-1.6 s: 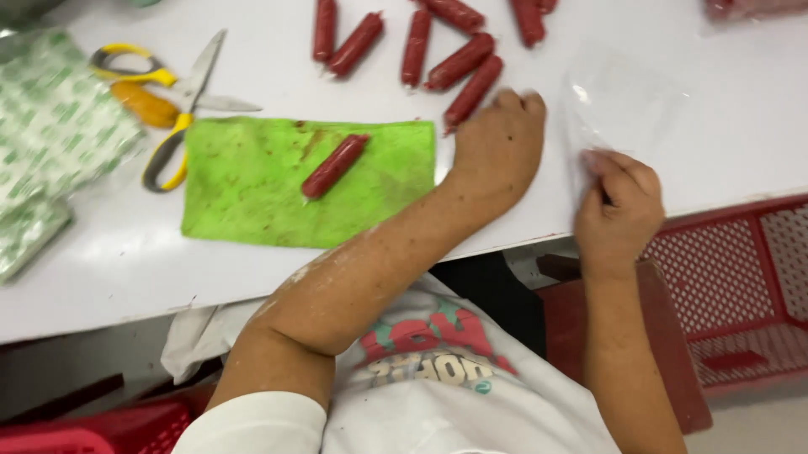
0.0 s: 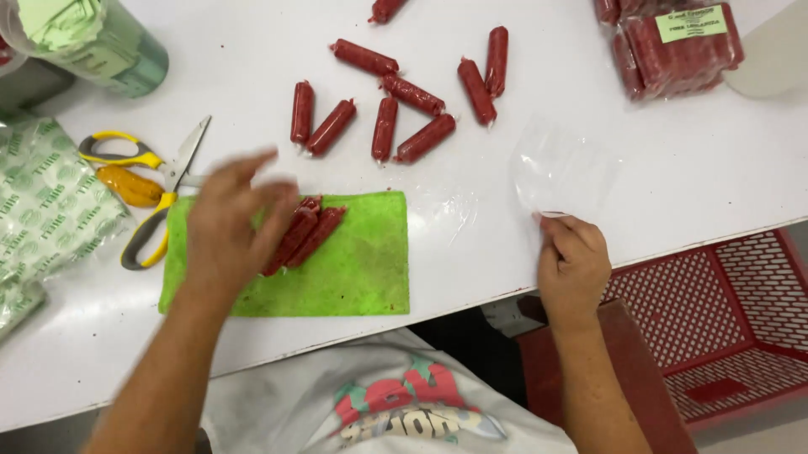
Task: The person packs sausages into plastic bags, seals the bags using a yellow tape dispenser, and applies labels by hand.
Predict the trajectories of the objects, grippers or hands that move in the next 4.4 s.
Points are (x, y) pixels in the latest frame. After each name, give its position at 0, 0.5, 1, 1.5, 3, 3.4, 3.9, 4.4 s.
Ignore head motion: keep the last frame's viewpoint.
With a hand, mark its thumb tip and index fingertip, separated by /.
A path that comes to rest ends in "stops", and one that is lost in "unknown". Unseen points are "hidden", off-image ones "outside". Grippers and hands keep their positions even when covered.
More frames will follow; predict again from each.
green cloth: (303, 259) (303, 259) (303, 259) (250, 259) (285, 262) stops
clear plastic bag: (564, 170) (569, 176) (570, 170) (589, 185) (334, 247) (345, 257) (343, 261) (327, 243)
red sausage: (285, 233) (285, 233) (285, 233) (286, 200) (302, 317) (310, 307) (318, 268) (333, 221)
pair of red sausages: (308, 236) (308, 236) (308, 236) (309, 213) (321, 327) (333, 287) (339, 281) (354, 248)
red sausage: (386, 9) (355, 74) (321, 143) (271, 199) (291, 327) (300, 307) (312, 281) (325, 253)
right hand: (558, 232)/(544, 217) (559, 236)/(545, 230) (553, 232)/(542, 224) (589, 249)/(585, 193) (329, 310)/(278, 285) (307, 320)/(268, 288) (305, 328)/(260, 288) (302, 310)/(258, 309)

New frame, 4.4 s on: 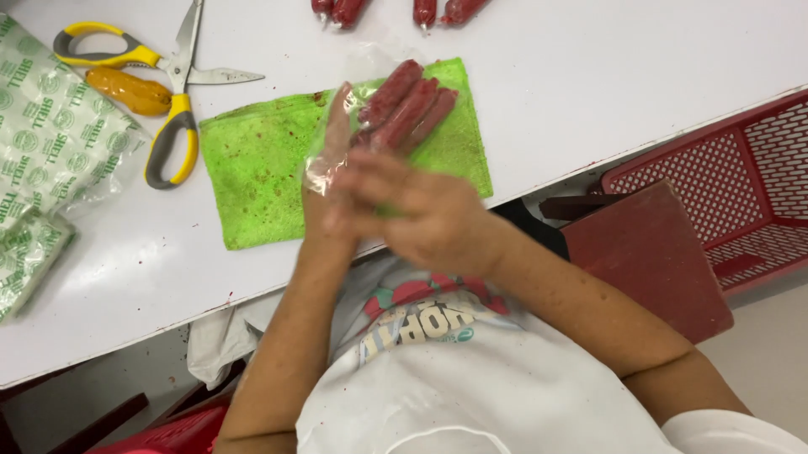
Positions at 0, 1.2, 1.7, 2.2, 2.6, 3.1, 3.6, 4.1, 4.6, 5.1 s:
clear plastic bag: (385, 120) (360, 124) (355, 133) (360, 147) (356, 143) (356, 143) (356, 143) (360, 136) (364, 139) (367, 115)
red sausage: outside outside outside outside outside (412, 215) (285, 285) (353, 160) (357, 141) (364, 112)
red sausage: (390, 92) (350, 101) (334, 106) (337, 110) (334, 107) (334, 107) (334, 107) (331, 110) (330, 113) (331, 102)
pair of red sausages: (419, 120) (394, 144) (387, 152) (395, 150) (390, 148) (390, 148) (390, 148) (390, 152) (394, 147) (402, 113)
red sausage: (394, 124) (355, 122) (342, 127) (346, 134) (344, 133) (344, 133) (344, 133) (343, 129) (347, 128) (350, 108)
left hand: (381, 153)/(350, 82) (372, 201)/(377, 154) (367, 202)/(375, 133) (351, 243)/(358, 178) (300, 251)/(302, 206) (352, 235)/(359, 175) (283, 308)/(264, 285) (345, 183)/(337, 171) (345, 192)/(348, 193) (338, 189)/(303, 163)
right hand: (376, 193)/(336, 188) (396, 98)/(388, 70) (386, 109)/(370, 91) (445, 58)/(428, 39) outside (436, 203)/(434, 164) (452, 127)/(420, 72) (377, 108)/(336, 70) (332, 64)/(301, 37) (337, 247)/(292, 201)

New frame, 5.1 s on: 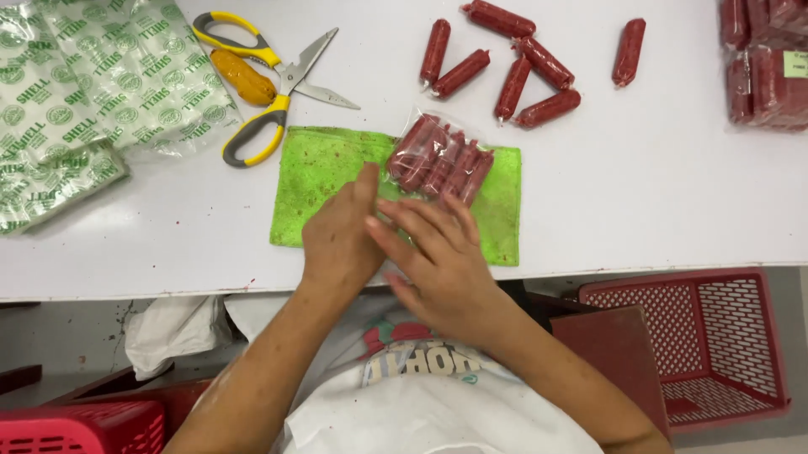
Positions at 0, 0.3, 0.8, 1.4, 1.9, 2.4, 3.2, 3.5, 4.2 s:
clear plastic bag: (436, 166) (429, 180) (419, 179) (398, 195) (405, 192) (397, 198) (410, 190) (409, 189) (419, 192)
red sausage: (442, 164) (429, 161) (416, 156) (403, 193) (406, 190) (408, 191) (412, 193) hidden hidden
left hand: (391, 217)/(370, 186) (401, 258)/(385, 262) (397, 265)/(383, 269) (351, 263)/(353, 227) (379, 243)/(367, 190) (383, 243)/(365, 196) (360, 254)/(347, 254) (371, 277)/(363, 279) (457, 225)/(438, 197)
right hand: (392, 265)/(382, 213) (414, 214)/(406, 192) (379, 214)/(373, 197) (432, 158)/(434, 132) (429, 151)/(419, 139) (407, 171)/(396, 131) (394, 254)/(360, 222) (374, 223)/(359, 214) (442, 269)/(445, 267)

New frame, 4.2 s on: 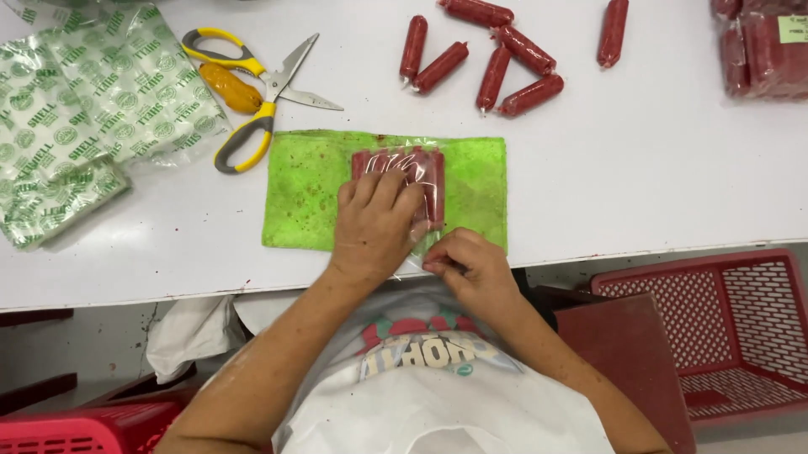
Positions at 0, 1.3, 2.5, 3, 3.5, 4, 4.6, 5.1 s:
green cloth: (385, 192) (385, 192) (385, 192) (385, 192) (385, 192) (385, 192) (373, 203) (386, 185)
yellow tape dispenser: (231, 87) (227, 96) (406, 148) (417, 132) (459, 186) (459, 168) (292, 115) (154, 71)
clear plastic bag: (401, 189) (406, 178) (413, 188) (417, 189) (407, 167) (392, 160) (396, 205) (424, 194)
left hand: (434, 219)/(415, 192) (216, 95)/(224, 79) (402, 174)/(411, 134) (433, 154)/(419, 108) (457, 202)/(475, 161) (455, 183)/(464, 126) outside outside
right hand: (424, 263)/(426, 261) (392, 289)/(382, 232) (400, 274)/(388, 237) (399, 271)/(386, 237) (400, 270)/(392, 246) (394, 284)/(389, 247) (357, 155)/(358, 151) (425, 246)/(424, 181)

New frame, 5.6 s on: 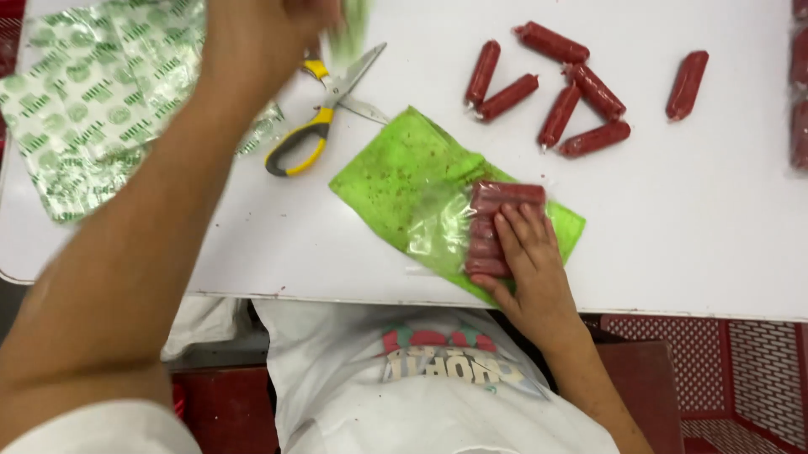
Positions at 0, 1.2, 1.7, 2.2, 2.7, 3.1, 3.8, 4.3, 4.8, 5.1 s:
clear plastic bag: (490, 228) (520, 229) (492, 241) (571, 275) (561, 271) (544, 252) (521, 223) outside outside outside
pale green label: hidden (517, 224) (503, 237) hidden hidden hidden hidden outside outside outside
right hand: (474, 279)/(497, 218) (529, 229)/(515, 202) (428, 193)/(431, 184) (622, 210)/(600, 223) (547, 276)/(556, 245) (552, 242)/(584, 180) (519, 246)/(580, 172) outside outside outside

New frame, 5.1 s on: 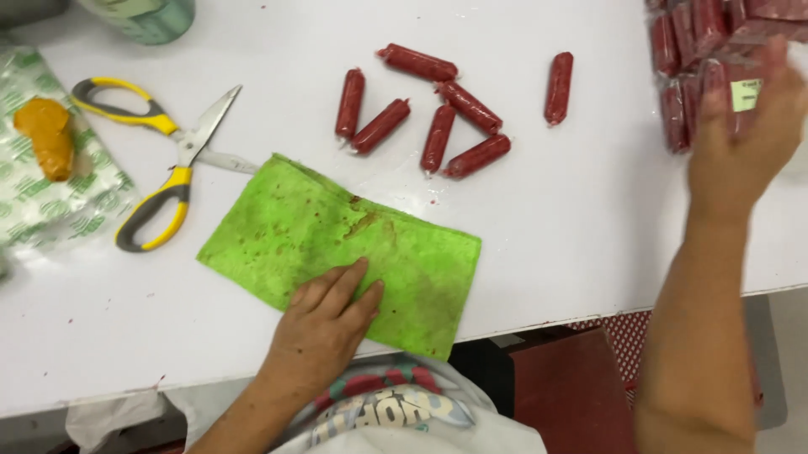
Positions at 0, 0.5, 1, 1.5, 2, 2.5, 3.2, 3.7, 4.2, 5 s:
yellow tape dispenser: (47, 136) (47, 136) (57, 125) (313, 274) (300, 268) (54, 133) (56, 123) stops
clear plastic bag: hidden hidden hidden hidden hidden hidden hidden outside outside (445, 268)
red sausage: (477, 156) (475, 149) (369, 276) (376, 273) (377, 272) (527, 140) stops
left hand: (374, 311)/(378, 286) (126, 184)/(126, 170) (91, 150)/(65, 137) (319, 283)/(299, 257) (297, 280)/(272, 243) (36, 104)/outside outside outside outside/(2, 209) (369, 187)/(345, 158)
right hand: (710, 92)/(748, 54) (478, 160)/(469, 138) (362, 289)/(359, 252) (364, 290)/(361, 258) (363, 290)/(360, 257) (497, 167)/(529, 122) (424, 296)/(415, 281) (1, 245)/outside (62, 274)/(22, 268) (392, 333)/(400, 266)

